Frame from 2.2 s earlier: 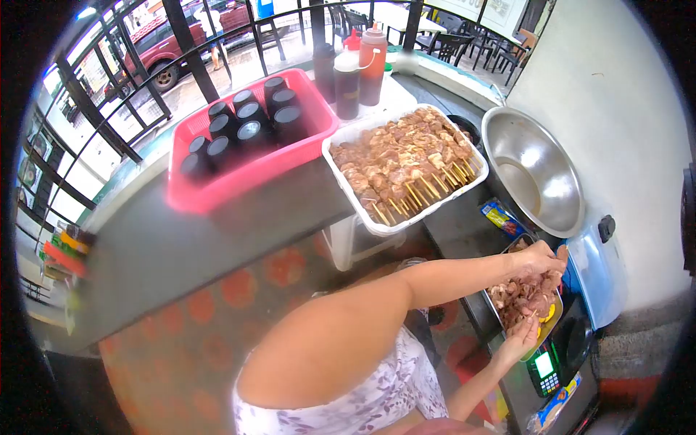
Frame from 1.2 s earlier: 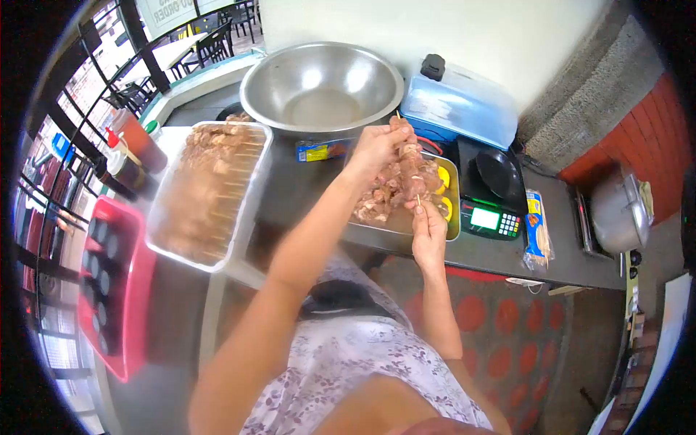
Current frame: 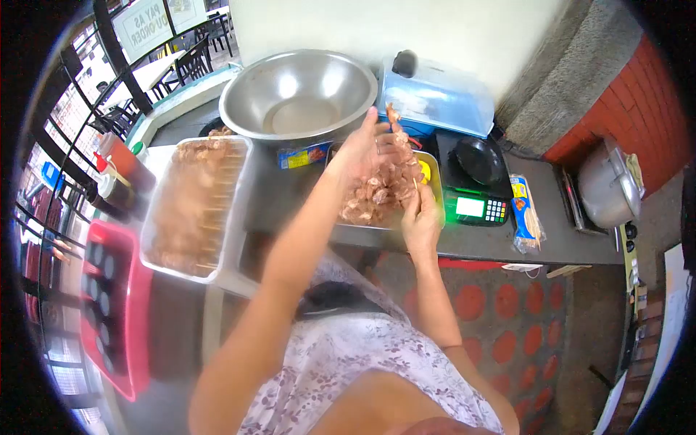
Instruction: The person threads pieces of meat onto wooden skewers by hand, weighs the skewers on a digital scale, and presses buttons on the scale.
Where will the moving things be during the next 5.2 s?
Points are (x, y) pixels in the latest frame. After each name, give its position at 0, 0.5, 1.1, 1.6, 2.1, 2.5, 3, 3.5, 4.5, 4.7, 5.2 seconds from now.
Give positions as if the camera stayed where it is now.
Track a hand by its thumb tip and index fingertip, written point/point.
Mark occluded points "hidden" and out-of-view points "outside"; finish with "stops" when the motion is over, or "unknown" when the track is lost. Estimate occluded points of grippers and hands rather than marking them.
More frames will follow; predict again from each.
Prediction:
wooden skewer with raw meat pieces: (405, 152) (388, 156) (380, 159) (382, 158) (379, 157) (388, 160) (388, 160) (393, 160) (397, 157) (393, 152) (391, 155)
left hand: (376, 105)/(399, 124) (386, 117)/(393, 123) (376, 115)/(383, 124) (377, 112)/(385, 120) (375, 108)/(386, 116) (376, 111)/(388, 121) (367, 107)/(380, 114) (394, 127)/(396, 134) (399, 121)/(410, 135) (383, 103)/(397, 114) (388, 109)/(394, 117)
right hand: (412, 189)/(410, 185) (393, 190)/(383, 192) (383, 191)/(374, 192) (385, 195)/(375, 196) (387, 195)/(377, 193) (387, 192)/(381, 184) (391, 191)/(383, 185) (395, 189)/(388, 185) stops

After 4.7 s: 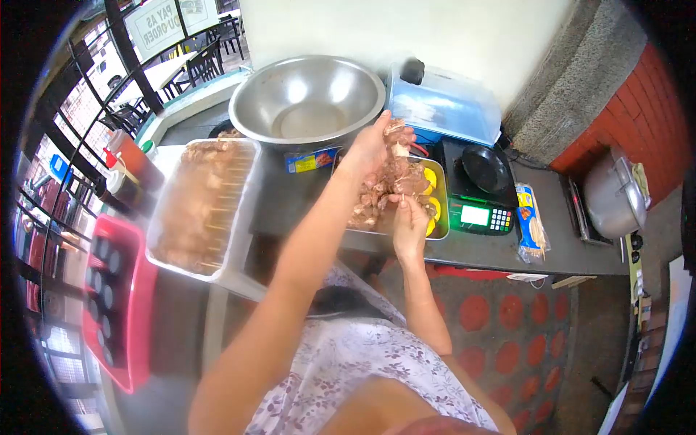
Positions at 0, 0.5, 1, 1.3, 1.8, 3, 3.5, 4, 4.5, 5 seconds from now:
wooden skewer with raw meat pieces: (399, 159) (397, 162) (401, 159) (400, 168) (400, 163) (412, 159) (409, 154) (387, 148) (358, 157) (386, 160)
left hand: (390, 110)/(404, 121) (394, 116)/(401, 124) (410, 156)/(412, 162) (404, 159)/(400, 169) (409, 162)/(406, 167) (416, 166)/(422, 172) (406, 148)/(412, 151) (386, 144)/(389, 139) (353, 137)/(358, 131) (383, 136)/(388, 136)
right hand: (404, 197)/(392, 196) (402, 199)/(391, 195) (406, 199)/(396, 194) (402, 199)/(393, 188) (398, 195)/(394, 186) (413, 190)/(404, 187) (410, 193)/(396, 194) (397, 194)/(395, 186) (387, 200)/(385, 193) (410, 206)/(410, 198)

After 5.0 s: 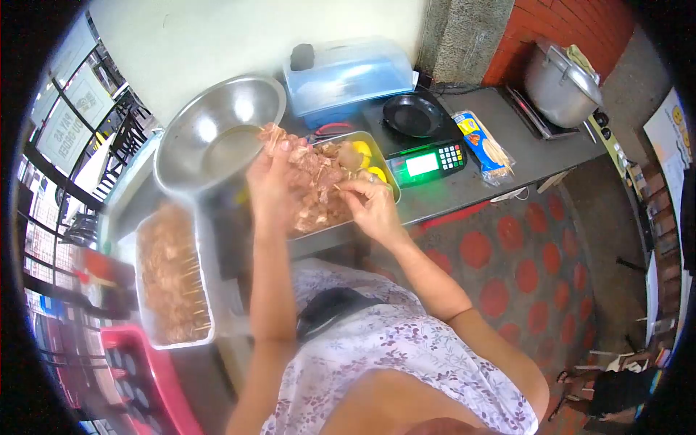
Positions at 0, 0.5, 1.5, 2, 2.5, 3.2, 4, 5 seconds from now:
wooden skewer with raw meat pieces: (301, 159) (312, 165) (306, 180) stops
left hand: (284, 139)/(292, 135) (297, 143)/(291, 133) (280, 161)/(274, 150) (279, 159)/(272, 146) stops
right hand: (346, 190)/(343, 182) (352, 192)/(350, 186) (465, 167)/(462, 149) stops

